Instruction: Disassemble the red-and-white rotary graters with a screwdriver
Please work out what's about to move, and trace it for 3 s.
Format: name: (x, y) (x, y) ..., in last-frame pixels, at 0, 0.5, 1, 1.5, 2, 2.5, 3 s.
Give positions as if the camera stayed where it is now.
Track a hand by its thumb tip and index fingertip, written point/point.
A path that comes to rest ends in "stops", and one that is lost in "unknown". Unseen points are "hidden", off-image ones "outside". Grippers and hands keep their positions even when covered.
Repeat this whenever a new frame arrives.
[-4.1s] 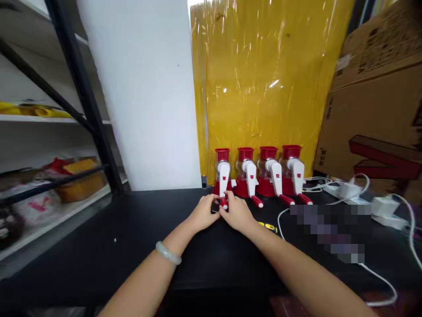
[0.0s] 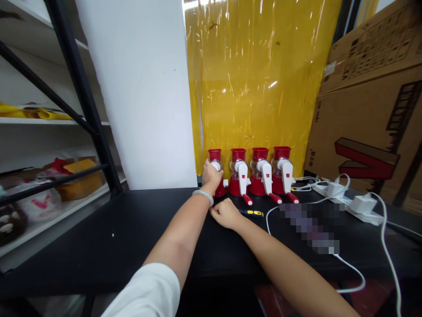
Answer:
red grater base with white knob: (220, 189) (198, 190) (193, 199) (199, 216) stops
clear plastic grater housing: (216, 163) (198, 169) (195, 173) (204, 186) (203, 187) (204, 190) (204, 187)
red food pusher: (215, 155) (198, 155) (195, 157) (205, 170) (203, 171) (207, 172) (202, 159)
white crank handle with red grip: (215, 169) (187, 184) (172, 192) (175, 206) (174, 207) (176, 200) (176, 200)
metal grating drum: hidden (200, 168) (196, 172) (206, 186) stops
left hand: (221, 171)/(209, 159) (200, 174)/(188, 155) (190, 179)/(179, 154) (196, 195)/(193, 164) (195, 186)/(194, 160) (213, 173)/(210, 173) (204, 157)/(202, 158)
right hand: (211, 209)/(217, 219) (213, 207)/(218, 218) (221, 200)/(224, 207) (228, 194)/(227, 197) (218, 194)/(215, 196) (220, 193)/(214, 197) (219, 194)/(216, 201)

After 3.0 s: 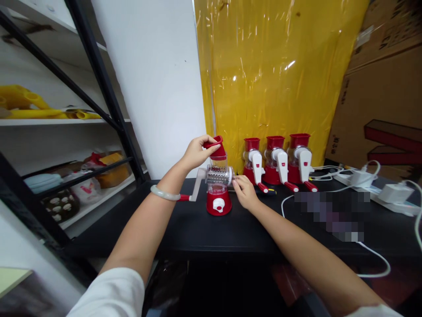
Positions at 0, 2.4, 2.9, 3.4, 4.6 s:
right hand: (233, 181)/(230, 188) (231, 183)/(231, 186) (228, 184)/(230, 185) (226, 184)/(229, 179) (222, 183)/(223, 179)

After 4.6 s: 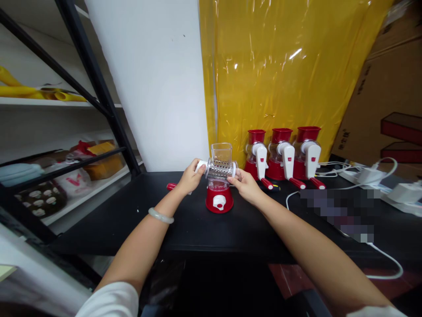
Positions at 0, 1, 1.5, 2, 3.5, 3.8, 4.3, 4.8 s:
clear plastic grater housing: (221, 165) (228, 160) (226, 164) (222, 166) (225, 169) stops
white crank handle with red grip: (193, 178) (173, 170) (185, 189) (186, 190) (184, 192) (184, 193) (184, 196) (174, 206)
left hand: (205, 165)/(205, 167) (167, 151)/(175, 157) (197, 164)/(196, 174) (200, 168)/(198, 177) (204, 185)/(200, 185) (204, 186)/(200, 186) (204, 186)/(201, 184) (199, 193)/(209, 187)
right hand: (225, 178)/(225, 173) (232, 170)/(233, 167) (232, 175)/(231, 171) (226, 180)/(228, 175) unknown

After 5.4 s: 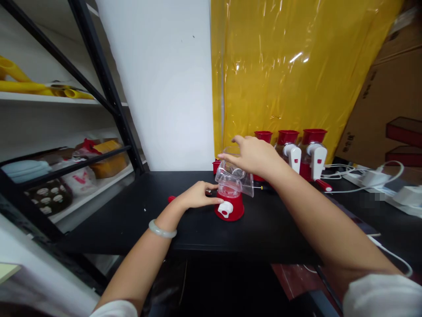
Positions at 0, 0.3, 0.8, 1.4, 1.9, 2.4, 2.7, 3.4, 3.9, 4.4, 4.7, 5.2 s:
red grater base with white knob: (229, 208) (231, 204) (232, 204) (233, 204) (232, 204) (232, 199) (202, 166) (184, 169) (184, 170) (187, 168) (182, 170) (182, 170)
clear plastic grater housing: (234, 173) (235, 170) (232, 173) (234, 173) (233, 168) (261, 170) (260, 169) (238, 192) (233, 196) stops
white crank handle with red grip: (183, 205) (183, 205) (183, 205) (183, 205) (183, 205) (183, 205) (183, 205) (183, 205) (183, 205) (183, 205) (198, 194) (195, 192)
left hand: (224, 202)/(225, 193) (226, 199)/(224, 193) (226, 199)/(218, 188) (227, 199)/(218, 186) (226, 200)/(219, 187) (232, 200)/(228, 177) (201, 160)/(190, 153) (188, 165)/(174, 164) (188, 165)/(174, 164) (193, 165)/(184, 159) (211, 183)/(204, 185) (213, 190)/(205, 188)
right hand: (219, 155)/(233, 144) (226, 154)/(228, 148) (224, 154)/(229, 148) (227, 156)/(227, 149) (228, 157)/(228, 138) (270, 145)/(269, 134) (269, 146)/(272, 137) (236, 178)/(239, 161) (232, 184)/(234, 164) (243, 160)/(241, 159) (237, 177)/(235, 167) (231, 176)/(228, 169)

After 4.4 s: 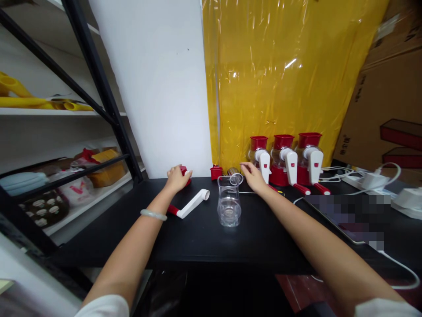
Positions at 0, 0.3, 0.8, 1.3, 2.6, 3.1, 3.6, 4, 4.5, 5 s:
clear plastic grater housing: (229, 203) (229, 203) (229, 203) (229, 203) (229, 203) (229, 203) (229, 203) (228, 204) (207, 188) (199, 177)
white crank handle with red grip: (192, 204) (191, 204) (189, 201) (190, 203) (195, 200) (195, 200) (189, 204) (189, 206) (179, 194) (174, 194)
metal grating drum: (234, 176) (233, 177) (229, 177) (234, 177) (226, 165) (229, 174) stops
left hand: (190, 171)/(181, 166) (208, 190)/(202, 192) (210, 197)/(203, 195) (211, 192)/(203, 193) (225, 159)/(226, 169) (205, 183)/(202, 182) (207, 185)/(202, 187) (206, 204)/(200, 196) (189, 190)/(186, 185) (184, 188)/(178, 183)
right hand: (240, 165)/(238, 164) (235, 183)/(232, 173) (229, 182)/(226, 174) (236, 176)/(234, 172) (226, 177)/(227, 160) (227, 185)/(228, 170) (225, 175)/(227, 168) (220, 187)/(214, 173) (200, 181)/(197, 166) (192, 168)/(191, 158)

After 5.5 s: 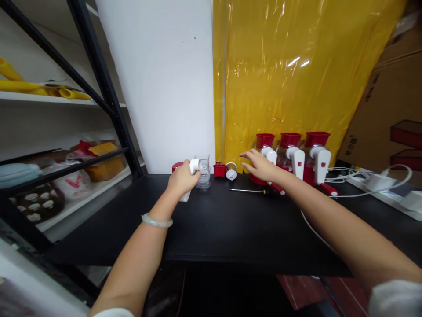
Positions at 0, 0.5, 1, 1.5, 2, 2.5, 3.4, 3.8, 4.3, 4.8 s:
white crank handle with red grip: (189, 180) (217, 194) (226, 184) (216, 176) (219, 180) (218, 182) (215, 186) stops
yellow and black screwdriver: (264, 192) (264, 192) (260, 189) (266, 169) (262, 174) stops
left hand: (198, 174)/(193, 169) (220, 189)/(220, 185) (218, 184)/(219, 177) (206, 173)/(203, 167) (210, 177)/(207, 172) (210, 178)/(209, 171) (210, 181)/(209, 175) (209, 180)/(209, 175) (210, 180)/(210, 176) (212, 183)/(213, 180)
right hand: (241, 164)/(238, 158) (271, 191)/(266, 185) (273, 189)/(269, 189) (277, 168)/(276, 171) (274, 172)/(274, 174) (272, 173)/(272, 174) (272, 170)/(272, 172) (271, 172)/(272, 169) (272, 172)/(273, 166) (273, 172)/(274, 165)

